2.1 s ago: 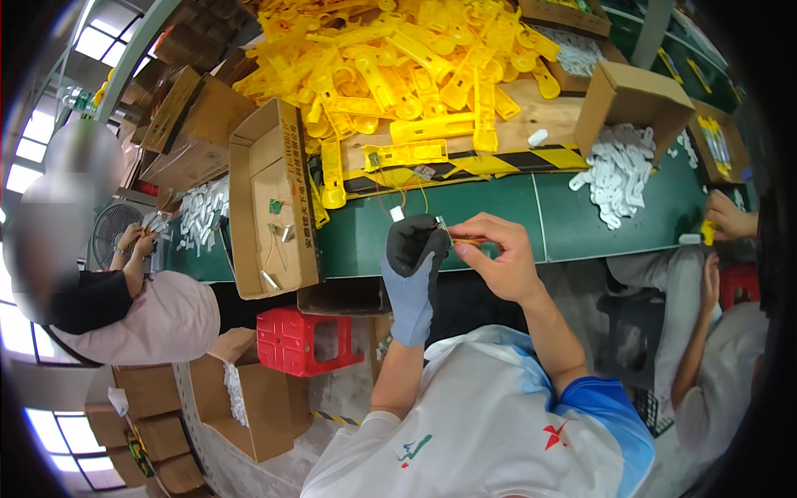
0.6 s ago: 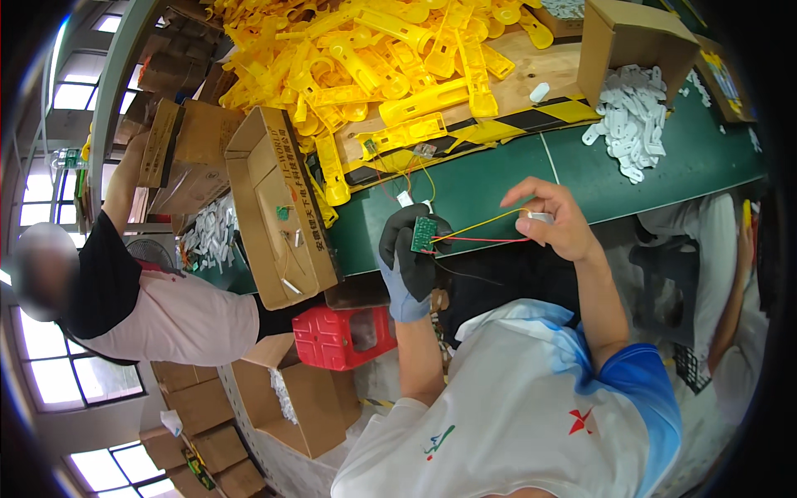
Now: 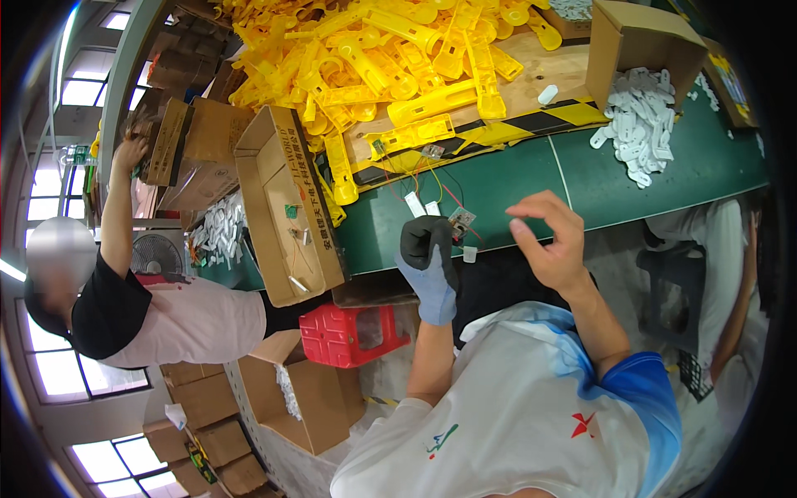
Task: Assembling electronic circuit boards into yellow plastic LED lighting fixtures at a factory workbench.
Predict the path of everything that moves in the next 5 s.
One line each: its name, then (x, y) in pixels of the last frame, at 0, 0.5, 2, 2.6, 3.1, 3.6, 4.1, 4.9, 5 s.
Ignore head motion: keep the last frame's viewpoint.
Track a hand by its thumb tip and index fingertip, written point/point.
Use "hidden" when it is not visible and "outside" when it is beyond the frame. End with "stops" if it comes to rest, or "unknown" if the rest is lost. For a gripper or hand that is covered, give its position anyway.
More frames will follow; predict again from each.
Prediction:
green circuit board with wires: (461, 222) (499, 237) (490, 230) (517, 232) (546, 213) (547, 216) (547, 219) (558, 157) (551, 152)
yellow plastic housing: (484, 78) (484, 78) (484, 78) (484, 78) (478, 90) (514, 202) (545, 176) stops
left hand: (436, 223)/(437, 229) (484, 245)/(477, 231) (491, 242)/(477, 222) (498, 237)/(498, 225) (460, 99)/(444, 83) (509, 200)/(490, 157) (480, 208)/(495, 193) (521, 162)/(535, 148) (521, 161)/(536, 148)
right hand: (510, 227)/(508, 208) (505, 242)/(499, 227) (508, 227)/(501, 225) (534, 234)/(529, 224) (556, 218)/(558, 208) (529, 232)/(534, 227) (507, 250)/(505, 237) (566, 158)/(562, 148) (563, 154)/(558, 144)

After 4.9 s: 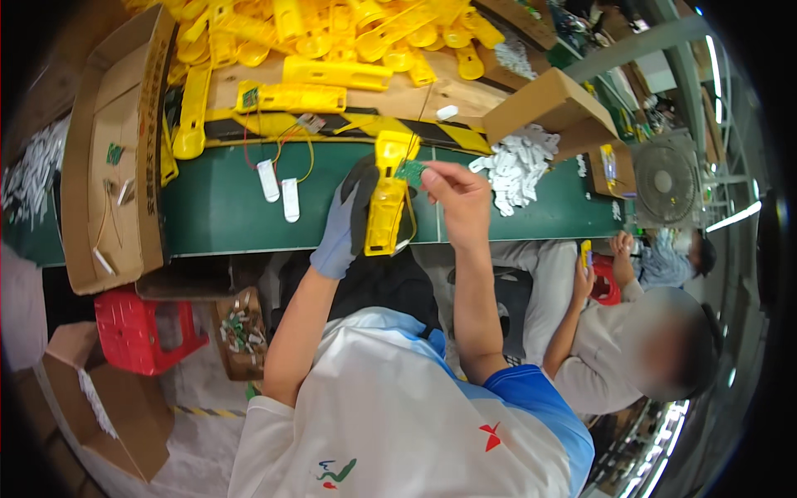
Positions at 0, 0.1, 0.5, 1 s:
green circuit board with wires: (412, 173) (406, 166) (387, 178) (387, 174)
left hand: (371, 168)/(386, 159) (372, 167)/(387, 159) (364, 170)/(379, 161) (384, 182)/(380, 162)
right hand: (421, 176)/(419, 166) (419, 171)/(416, 161) (401, 180)/(398, 171) (400, 174)/(402, 170)

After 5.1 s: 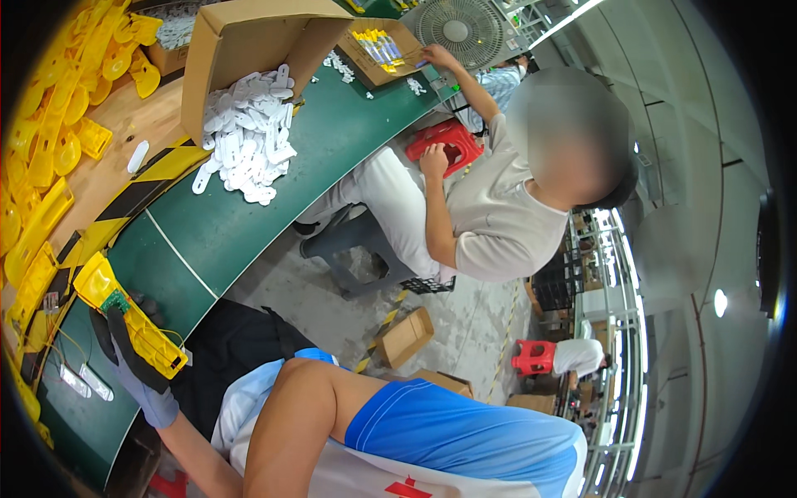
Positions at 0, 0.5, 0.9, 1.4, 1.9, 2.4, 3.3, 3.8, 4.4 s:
green circuit board with wires: (116, 303) (125, 311) (134, 282) (128, 303) (132, 297) (135, 297) (135, 290) (139, 308) (330, 90)
yellow plastic housing: (130, 317) (140, 323) (145, 302) (139, 319) (147, 315) (148, 308) (145, 302) (148, 311) (333, 97)
small white plastic piece: hidden hidden hidden (270, 187) (153, 297) (144, 288) (135, 286) hidden hidden
left hand: (110, 307)/(114, 287) (134, 312)/(110, 290) (110, 310)/(118, 286) (112, 309)/(118, 287) (129, 308)/(123, 293) (130, 308)/(114, 288) (136, 297)/(121, 282) (157, 326)/(128, 298) (168, 354)/(154, 328)

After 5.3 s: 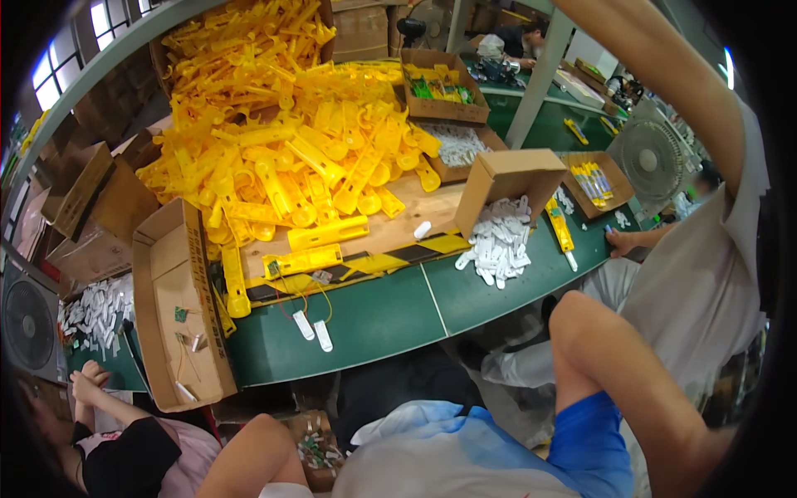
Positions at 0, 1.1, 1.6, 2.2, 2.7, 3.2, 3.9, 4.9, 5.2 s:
green circuit board with wires: (321, 276) (321, 276) (321, 276) (321, 276) (321, 276) (297, 310) (329, 325) (393, 334) (402, 334)
right hand: outside (535, 130)/(530, 165) unknown

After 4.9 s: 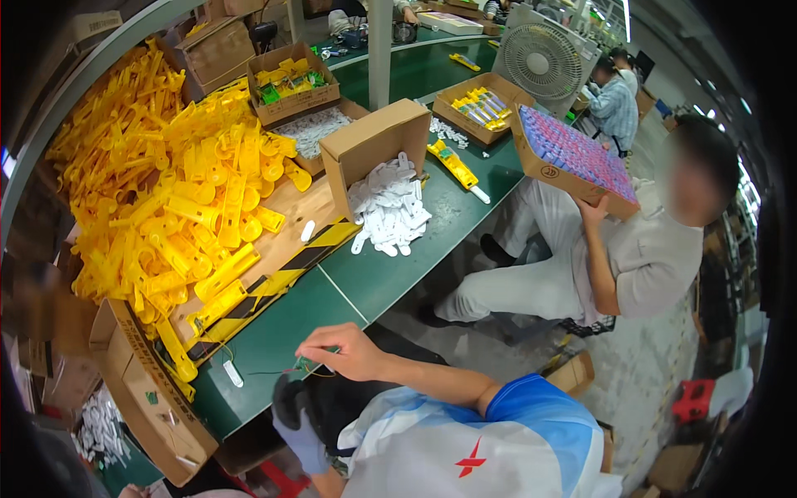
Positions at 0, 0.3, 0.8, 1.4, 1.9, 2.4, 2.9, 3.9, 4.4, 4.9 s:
green circuit board with wires: (306, 365) (314, 363) (326, 357) (339, 356) (341, 353) (350, 325) (344, 342) (330, 353) (283, 322) (278, 322)
yellow plastic housing: (227, 273) (227, 273) (227, 273) (227, 273) (227, 273) (229, 269) (250, 286) (287, 340) (300, 335) (301, 335)
left hand: (309, 393)/(302, 383) (302, 376)/(297, 369) (322, 370)/(314, 363) (331, 369)/(323, 361) (329, 366)/(321, 353) (228, 285)/(212, 264) (242, 301)/(241, 292) (271, 338)/(274, 321) (273, 330)/(285, 315) (281, 328)/(288, 320)
right hand: (309, 342)/(303, 343) (321, 357)/(312, 355) (338, 361)/(328, 354) (347, 360)/(339, 355) (356, 355)/(350, 350) (367, 329)/(364, 322) (356, 342)/(354, 335) (330, 362)/(330, 355) (297, 315)/(297, 311) (298, 312)/(297, 307)

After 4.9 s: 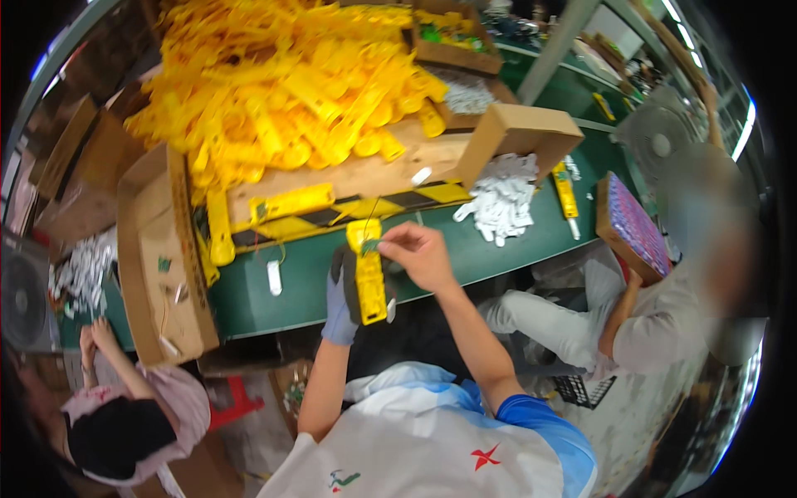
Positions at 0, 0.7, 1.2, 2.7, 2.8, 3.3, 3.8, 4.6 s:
green circuit board with wires: (370, 247) (374, 259) (379, 254) (369, 260) (363, 260) stops
small white plastic piece: hidden hidden hidden hidden hidden hidden (458, 218) (429, 289)
left hand: (353, 256)/(361, 251) (352, 256)/(362, 248) (361, 259)/(367, 250) stops
right hand: (381, 247)/(382, 242) (384, 259)/(386, 253) (386, 255)/(388, 250) (379, 258)/(382, 268) (376, 258)/(380, 268) (440, 197)/(442, 194) (440, 250)/(444, 233) (436, 300)/(434, 293)

